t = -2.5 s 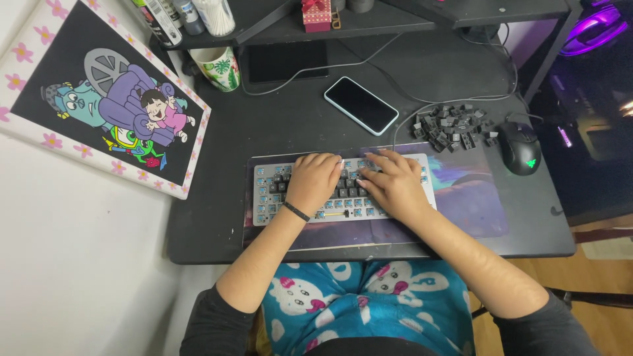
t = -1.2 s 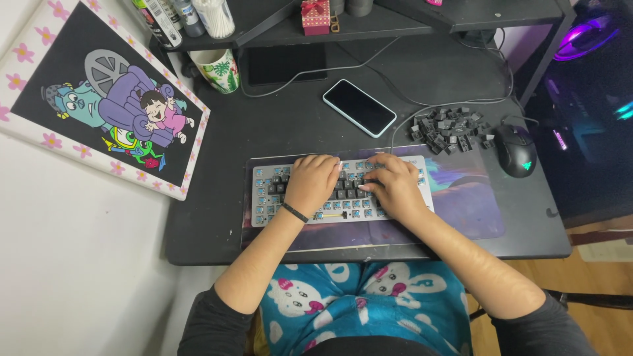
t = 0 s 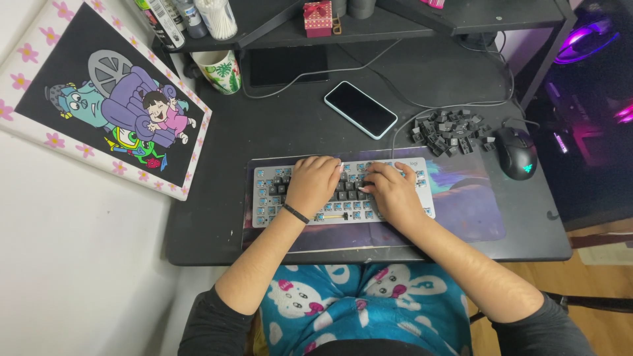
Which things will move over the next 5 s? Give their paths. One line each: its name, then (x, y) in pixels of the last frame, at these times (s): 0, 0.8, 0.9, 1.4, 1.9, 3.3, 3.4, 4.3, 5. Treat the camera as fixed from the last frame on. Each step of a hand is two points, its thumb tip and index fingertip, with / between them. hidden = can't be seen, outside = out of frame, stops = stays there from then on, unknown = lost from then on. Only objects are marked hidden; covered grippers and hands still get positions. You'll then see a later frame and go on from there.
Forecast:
left hand: (341, 169)/(339, 162) (340, 170)/(338, 163) (335, 170)/(335, 163) (269, 168)/(269, 163) (276, 192)/(270, 175) (277, 189)/(267, 182) (278, 186)/(267, 174) (287, 185)/(283, 172) (286, 185)/(282, 173)
right hand: (363, 188)/(369, 180) (358, 190)/(359, 171) (359, 190)/(359, 173) (360, 185)/(358, 172) (353, 186)/(354, 170) (321, 193)/(321, 171) stops

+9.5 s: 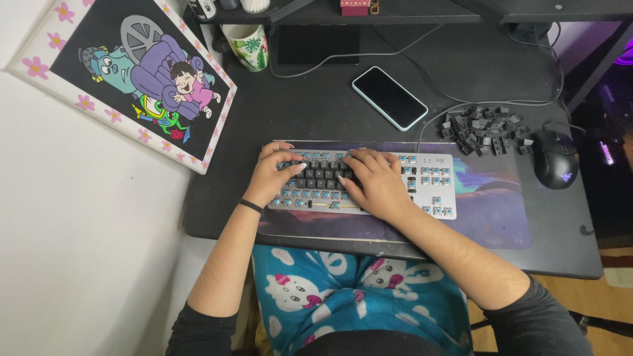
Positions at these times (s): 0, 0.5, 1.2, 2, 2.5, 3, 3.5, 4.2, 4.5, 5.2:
left hand: (304, 168)/(302, 159) (305, 168)/(302, 158) (347, 178)/(341, 164) (381, 192)/(372, 164) (384, 193)/(381, 170) stops
right hand: (341, 179)/(346, 158) (341, 179)/(346, 158) (382, 158)/(377, 155) (384, 184)/(389, 170) (383, 179)/(390, 173) stops

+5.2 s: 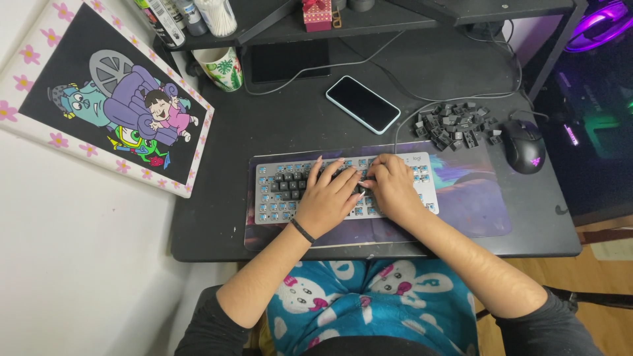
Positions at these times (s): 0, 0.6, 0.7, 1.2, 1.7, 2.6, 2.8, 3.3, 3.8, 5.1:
black keycap: (368, 178) (384, 159) (397, 150) (451, 142) (459, 134) hidden hidden hidden hidden hidden
left hand: (362, 193)/(360, 173) (362, 194)/(361, 173) (362, 194)/(361, 174) (361, 194)/(361, 174) (361, 195)/(361, 173) (360, 195)/(362, 174) (361, 195)/(361, 174) (361, 195)/(362, 174) (360, 195)/(362, 173) (371, 195)/(369, 183)
right hand: (364, 182)/(372, 177) (379, 165)/(385, 157) (393, 156)/(400, 148) (446, 148)/(452, 139) (457, 137)/(464, 130) (450, 137)/(460, 134) (448, 138)/(458, 136) (448, 133)/(453, 135) (361, 193)/(367, 182) (379, 181)/(379, 177)

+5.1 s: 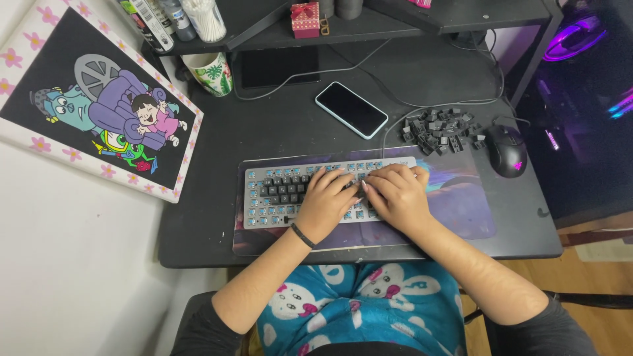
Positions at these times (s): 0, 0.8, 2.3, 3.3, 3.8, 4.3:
left hand: (360, 198)/(357, 186) (356, 206)/(346, 174) (342, 186)/(336, 168) stops
right hand: (366, 184)/(367, 180) (355, 193)/(359, 181) (346, 196)/(357, 188) stops

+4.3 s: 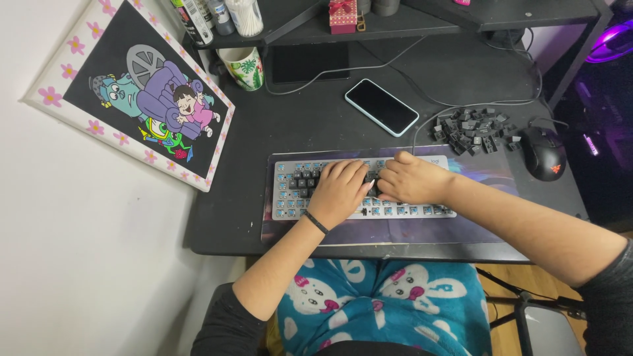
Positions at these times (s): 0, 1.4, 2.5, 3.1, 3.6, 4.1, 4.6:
left hand: (370, 183)/(368, 165) (387, 191)/(387, 184) stops
right hand: (378, 197)/(390, 184) (432, 156)/(409, 183) (411, 190)/(394, 196) (421, 187)/(395, 194) (420, 193)/(389, 198) (429, 191)/(387, 196) (410, 204)/(388, 202)

